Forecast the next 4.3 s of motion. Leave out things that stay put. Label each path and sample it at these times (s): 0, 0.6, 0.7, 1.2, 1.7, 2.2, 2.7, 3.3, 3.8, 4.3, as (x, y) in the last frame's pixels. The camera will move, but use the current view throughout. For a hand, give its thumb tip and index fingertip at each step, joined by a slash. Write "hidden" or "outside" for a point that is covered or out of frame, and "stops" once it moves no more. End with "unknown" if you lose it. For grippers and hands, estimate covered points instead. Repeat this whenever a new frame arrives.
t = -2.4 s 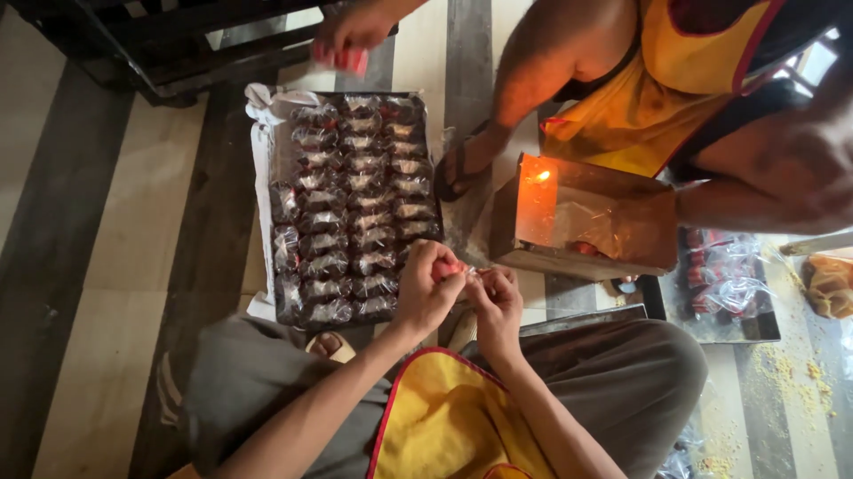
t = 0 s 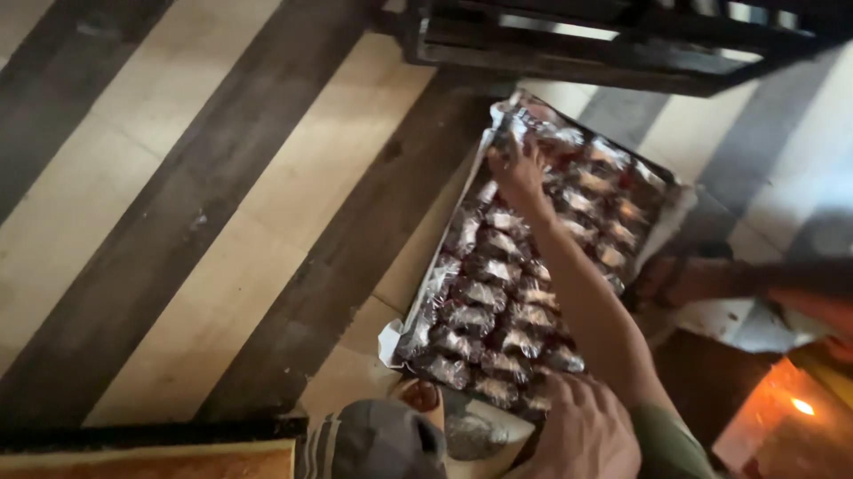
left hand: outside/(612, 459) outside outside (470, 444)/(498, 403) outside outside outside outside outside outside
right hand: (490, 153)/(511, 129) outside outside outside outside outside outside outside outside outside

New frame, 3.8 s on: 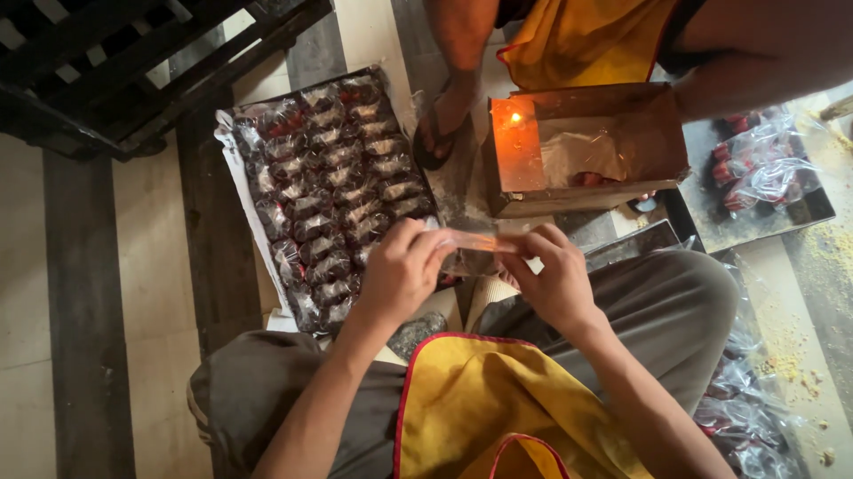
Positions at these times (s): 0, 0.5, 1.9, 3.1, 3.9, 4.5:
clear bag of chocolate cupcakes in red liners: (469, 257) (465, 277) (486, 231) (504, 161) (445, 237) (420, 259)
left hand: (451, 248)/(448, 221) (451, 244)/(444, 252) (476, 209)/(475, 200) (456, 225)/(459, 224) (431, 234)/(430, 236) (424, 253)/(420, 245)
right hand: (505, 257)/(508, 231) (485, 238)/(490, 227) (500, 204)/(493, 212) (521, 136)/(516, 145) (450, 244)/(453, 253) (442, 252)/(447, 254)

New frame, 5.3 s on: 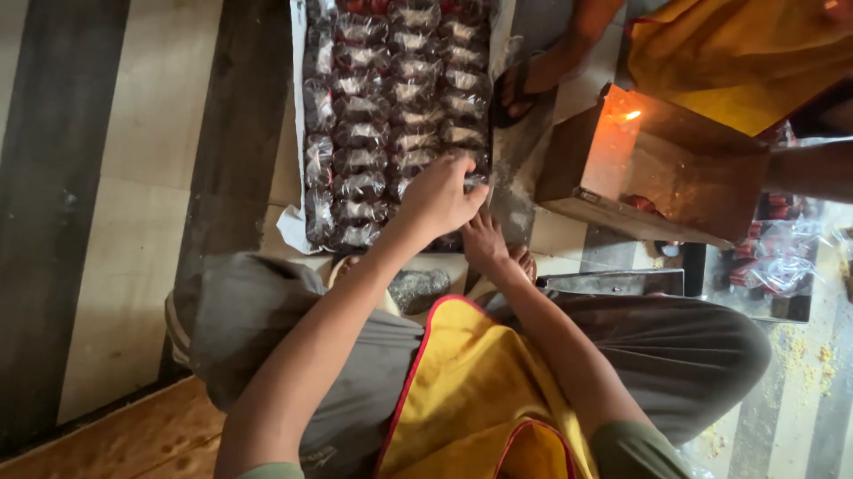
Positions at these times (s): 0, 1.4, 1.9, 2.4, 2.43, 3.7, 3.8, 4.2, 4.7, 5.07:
clear bag of chocolate cupcakes in red liners: (473, 206) (499, 234) hidden hidden hidden hidden hidden hidden hidden hidden
clear bag of chocolate cupcakes in red liners: hidden (645, 425) outside (544, 242) (540, 242) (543, 254) (534, 265) (529, 274) (514, 268) (529, 272)
left hand: (485, 185)/(469, 164) (462, 284)/(471, 254) (544, 298)/(558, 264) (539, 278)/(534, 243) (534, 271)/(528, 244) (518, 249)/(528, 222) (515, 243)/(506, 233) (540, 247)/(533, 257) (512, 215)/(501, 216) (542, 250)/(535, 256)
right hand: (470, 241)/(460, 211) (635, 414)/(650, 422) outside (563, 247)/(553, 257) (561, 250)/(551, 256) (586, 270)/(604, 238) (575, 271)/(581, 256) (549, 247)/(554, 235) (525, 258)/(524, 259) (552, 247)/(553, 242)

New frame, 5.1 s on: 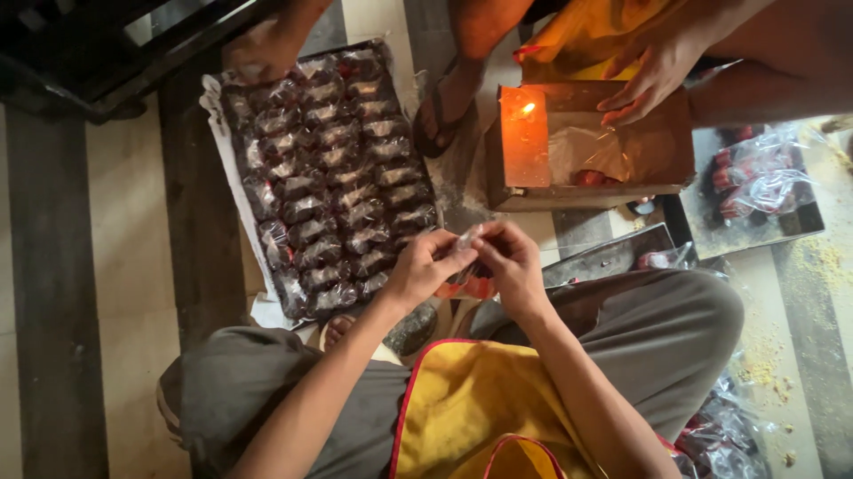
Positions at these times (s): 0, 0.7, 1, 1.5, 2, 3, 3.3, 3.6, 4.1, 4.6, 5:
clear bag of chocolate cupcakes in red liners: (465, 270) (504, 182) (508, 170) (512, 148) (512, 146) (430, 232) (424, 241) (409, 232) (409, 208) (409, 218) (413, 215)
left hand: (468, 247)/(468, 254) (467, 214)/(455, 191) (459, 225)/(453, 211) (458, 232)/(454, 223) (460, 236)/(455, 226) (434, 230)/(428, 228) (428, 242)/(417, 235) (412, 223)/(406, 220) (354, 171)/(339, 156) (369, 168)/(360, 156) (394, 225)/(390, 207)
right hand: (477, 241)/(477, 237) (530, 154)/(521, 159) (532, 145)/(532, 155) (528, 137)/(527, 141) (531, 132)/(530, 140) (451, 233)/(455, 242) (438, 243)/(446, 240) (436, 230)/(434, 239) (408, 214)/(403, 188) (427, 227)/(410, 195) (771, 306)/(775, 295)

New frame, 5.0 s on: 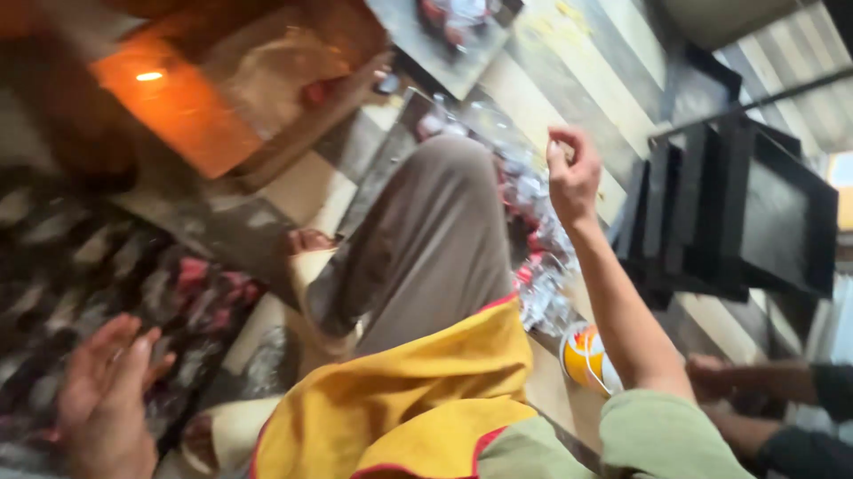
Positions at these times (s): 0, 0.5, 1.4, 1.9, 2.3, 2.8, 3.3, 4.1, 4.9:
clear bag of chocolate cupcakes in red liners: hidden (526, 286) (518, 231) (560, 170) (393, 194) (234, 314) (241, 317) (237, 326) (238, 330)
left hand: (141, 342)/(121, 323) (190, 314)/(185, 300) (263, 321)/(240, 300) (271, 328)/(249, 301) (332, 316)/(264, 264) (245, 360)/(200, 308) (141, 323)/(141, 319) (194, 332)/(174, 327) (172, 306)/(177, 302)
right hand: (550, 147)/(548, 134) (542, 288)/(544, 288) (515, 238)/(514, 223) (601, 171)/(589, 157) (474, 162)/(469, 154) (274, 296)/(233, 216) (266, 266)/(260, 261) (268, 289)/(260, 281) (231, 315)/(227, 310)

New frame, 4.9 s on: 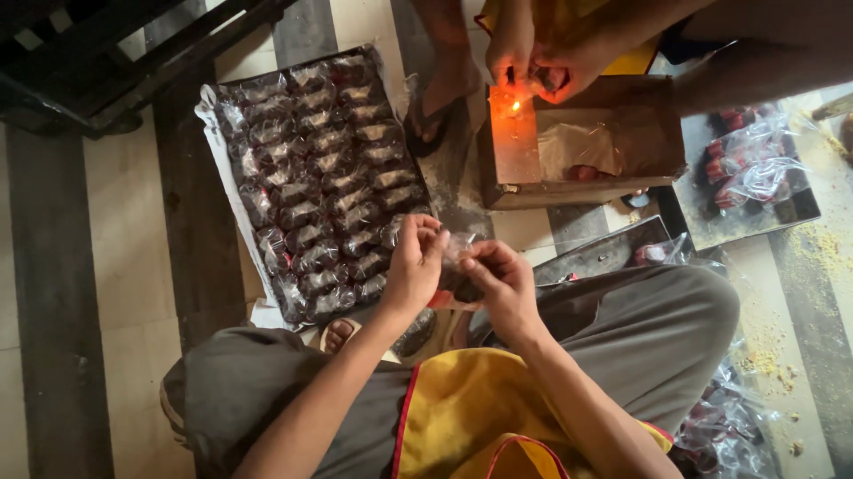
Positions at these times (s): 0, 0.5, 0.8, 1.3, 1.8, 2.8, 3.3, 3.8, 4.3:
clear bag of chocolate cupcakes in red liners: (454, 275) (467, 264) (469, 251) (494, 162) (499, 152) (447, 223) (420, 240) (392, 248) (372, 256)
left hand: (444, 231)/(440, 232) (467, 247)/(470, 247) (470, 231)/(460, 208) (457, 235)/(449, 213) (452, 239)/(450, 233) (420, 207)/(433, 223) (413, 243)/(413, 241) (381, 234)/(378, 223) (315, 185)/(289, 169)
right hand: (466, 262)/(465, 257) (481, 246)/(478, 236) (486, 228)/(476, 232) (518, 136)/(514, 144) (516, 128)/(515, 133) (465, 214)/(465, 217) (432, 241)/(442, 250) (401, 246)/(401, 225) (367, 270)/(360, 247)

